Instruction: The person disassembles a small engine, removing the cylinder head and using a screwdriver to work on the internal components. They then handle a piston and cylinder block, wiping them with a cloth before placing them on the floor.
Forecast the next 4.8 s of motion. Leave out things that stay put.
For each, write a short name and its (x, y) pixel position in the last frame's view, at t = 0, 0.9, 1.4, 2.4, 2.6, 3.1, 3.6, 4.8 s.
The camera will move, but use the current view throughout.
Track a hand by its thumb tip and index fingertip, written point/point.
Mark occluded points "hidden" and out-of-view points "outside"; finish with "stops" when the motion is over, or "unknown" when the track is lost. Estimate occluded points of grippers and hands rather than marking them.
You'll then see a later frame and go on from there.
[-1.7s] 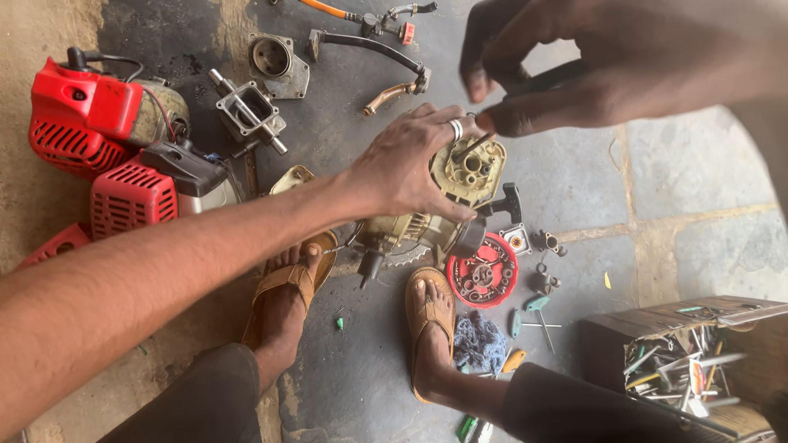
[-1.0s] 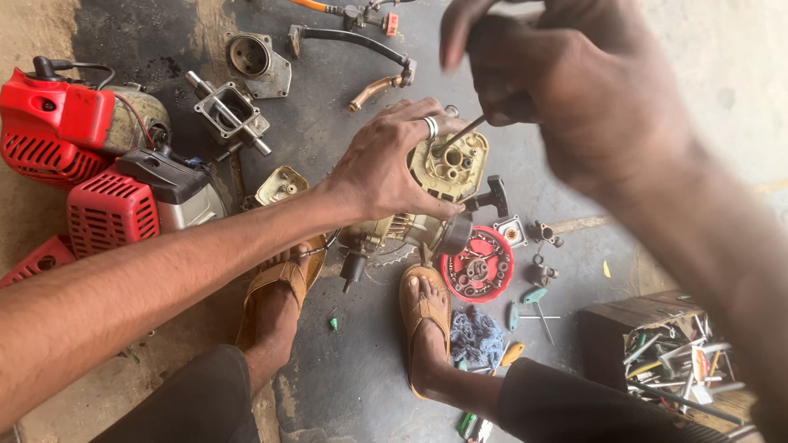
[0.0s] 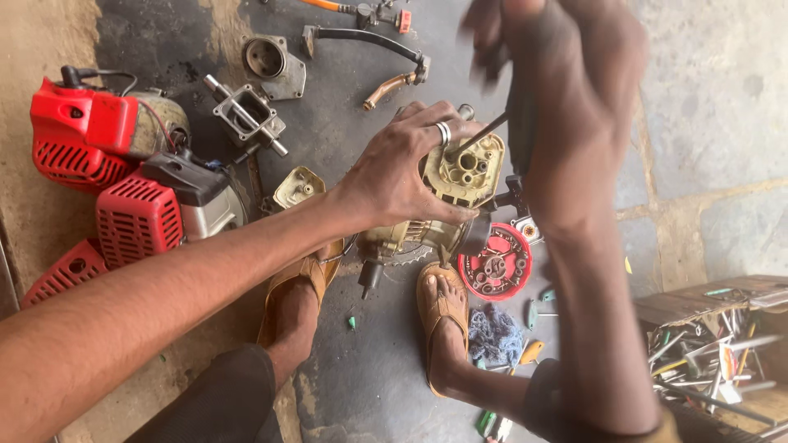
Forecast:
green T-handle driver: (505, 119) (501, 118) (530, 112) (612, 99) (624, 84) (592, 99) (567, 128) (617, 100)
small engine with cream filter base and faded cover: (428, 212) (419, 209) (437, 206) (443, 207) (444, 206) (442, 210) (449, 212) (452, 206)
left hand: (468, 224)/(473, 132) (469, 223)/(462, 139) (486, 227)/(494, 128) (485, 229)/(504, 134) (486, 227)/(504, 134) (487, 230)/(505, 135) (496, 227)/(490, 137) (497, 206)/(493, 116)
right hand: (543, 28)/(513, 67) (481, 193)/(451, 155) (508, 126)/(562, 106) (575, 102)/(613, 90) (585, 88)/(622, 79) (557, 124)/(587, 109) (560, 140)/(524, 164) (568, 119)/(550, 93)

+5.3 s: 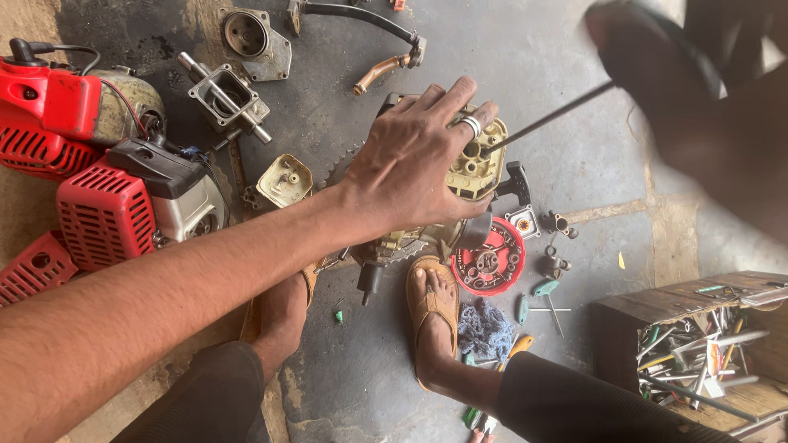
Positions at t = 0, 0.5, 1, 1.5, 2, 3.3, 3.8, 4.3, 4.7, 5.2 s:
green T-handle driver: (616, 84) (622, 102) (584, 119) (577, 123) (556, 136) hidden (523, 143) (517, 149) (583, 145) (569, 121)
left hand: (484, 208)/(478, 110) (483, 215)/(477, 112) (483, 222)/(482, 112) (479, 219)/(466, 135) (473, 222)/(467, 126) (486, 213)/(476, 118) (480, 210)/(478, 114) (473, 214)/(472, 119) (476, 211)/(477, 120) (476, 212)/(476, 113)
right hand: (520, 117)/(498, 89) (525, 120)/(500, 108) (571, 81)/(571, 56) (530, 107)/(507, 145) (571, 91)/(518, 112) (553, 115)/(583, 104) (562, 58)/(625, 138) (585, 65)/(609, 142) (539, 213)/(527, 159) (554, 99)/(605, 115)

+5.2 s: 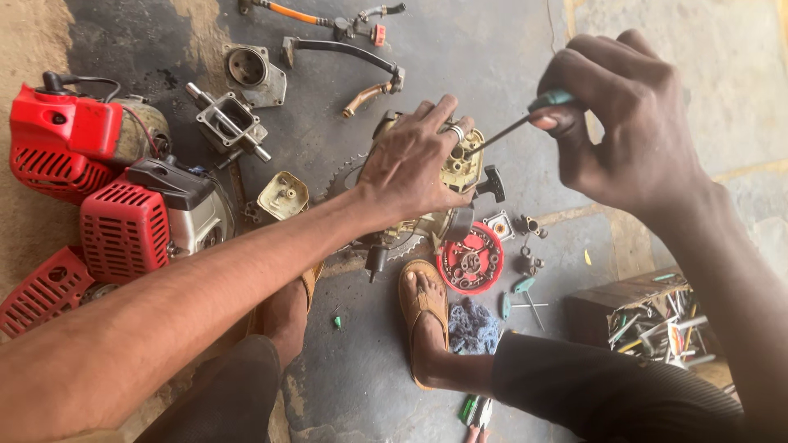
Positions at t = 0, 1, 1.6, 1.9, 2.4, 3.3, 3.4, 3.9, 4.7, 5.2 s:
green T-handle driver: (532, 114) (650, 165) hidden hidden hidden hidden hidden hidden hidden hidden
left hand: (463, 204)/(458, 122) (471, 215)/(474, 139) (489, 177)/(471, 141) (442, 229)/(474, 130) (432, 226)/(479, 133) (429, 221)/(478, 138) (434, 222)/(479, 138) (426, 227)/(476, 141) (429, 228)/(477, 140) (433, 221)/(484, 139)
right hand: (521, 98)/(556, 110) (666, 161)/(656, 162) (496, 331)/(499, 318) (511, 332)/(511, 315) (563, 290)/(550, 267) (499, 212)/(484, 190) (499, 212)/(483, 189) (503, 212)/(487, 195) (501, 216)/(485, 190) (450, 228)/(442, 208)

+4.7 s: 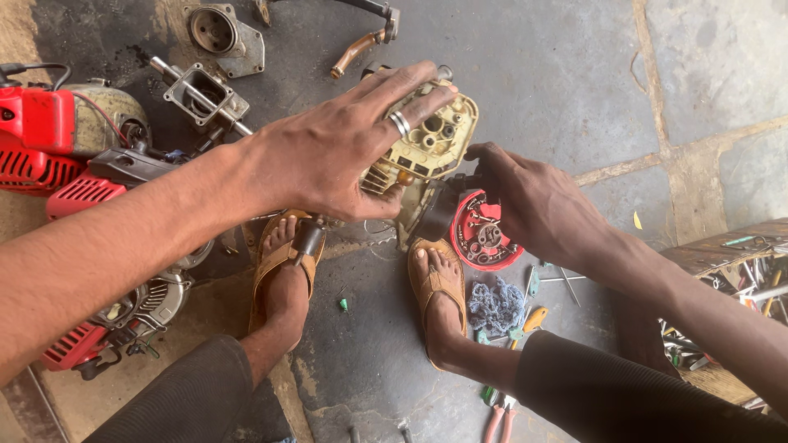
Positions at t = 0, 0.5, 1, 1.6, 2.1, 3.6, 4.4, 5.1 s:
left hand: (399, 209)/(447, 89) (404, 201)/(455, 88) (391, 190)/(458, 81) (408, 209)/(464, 84) (390, 184)/(462, 80) (387, 174)/(461, 87) (398, 178)/(463, 86) (423, 207)/(459, 79)
right hand: (496, 188)/(473, 155) (424, 209)/(404, 186) (425, 199)/(390, 167) (421, 192)/(388, 166) (419, 181)/(403, 160) (435, 184)/(420, 159) (431, 185)/(413, 166) (479, 143)/(470, 125)

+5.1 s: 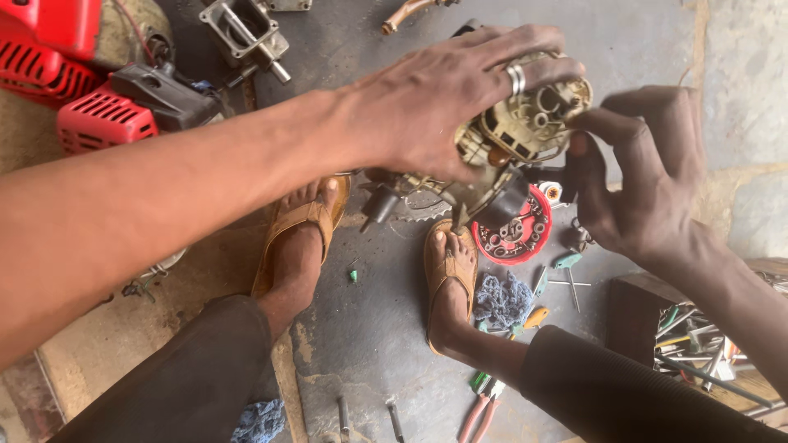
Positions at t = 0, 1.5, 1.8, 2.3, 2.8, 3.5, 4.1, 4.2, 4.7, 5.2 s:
small engine with cream filter base and faded cover: (480, 141) (499, 143) (499, 142) (495, 142) (491, 142) (492, 141) (475, 138) (478, 137) (458, 119) (493, 21)
left hand: (490, 195)/(579, 63) (480, 176)/(568, 78) (483, 179)/(575, 76) (481, 151)/(576, 60) (462, 156)/(549, 45) (451, 216)/(534, 35) (438, 186)/(383, 130) (435, 185)/(376, 131) (392, 157)/(334, 113) (479, 31)/(437, 20)
right hand: (576, 137)/(578, 116) (553, 147)/(563, 94) (555, 147)/(564, 93) (551, 146)/(562, 93) (592, 127)/(565, 83) (611, 94)/(596, 54) (585, 125)/(510, 153) (566, 165)/(502, 164) (498, 180)/(496, 159) (556, 25)/(578, 26)

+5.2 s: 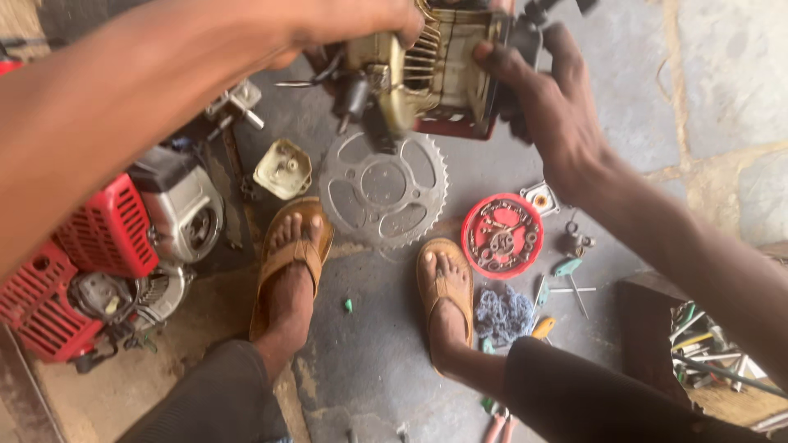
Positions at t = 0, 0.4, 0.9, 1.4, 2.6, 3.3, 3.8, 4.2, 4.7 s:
small engine with cream filter base and faded cover: (425, 62) (483, 15) (527, 48) (536, 56) (523, 42) stops
metal pump gearbox with piston shaft: (232, 103) (232, 103) (232, 103) (232, 103) (237, 79) (342, 185) (370, 186) (368, 167) (391, 195)
left hand: (418, 70)/(381, 62) (462, 18)/(446, 29) (417, 17)/(403, 23) (261, 36)/(245, 17) (231, 105)/(205, 42) (294, 178)/(323, 145) (328, 225)/(355, 210) (331, 202)/(362, 204) (349, 227)/(377, 192)
right hand: (488, 56)/(518, 50) (509, 4)/outside (519, 72)/(541, 35) (581, 78)/(578, 19) (467, 114)/(458, 96) (365, 225)/(306, 57) (392, 233)/(347, 79) (392, 217)/(345, 81) (400, 233)/(380, 101)

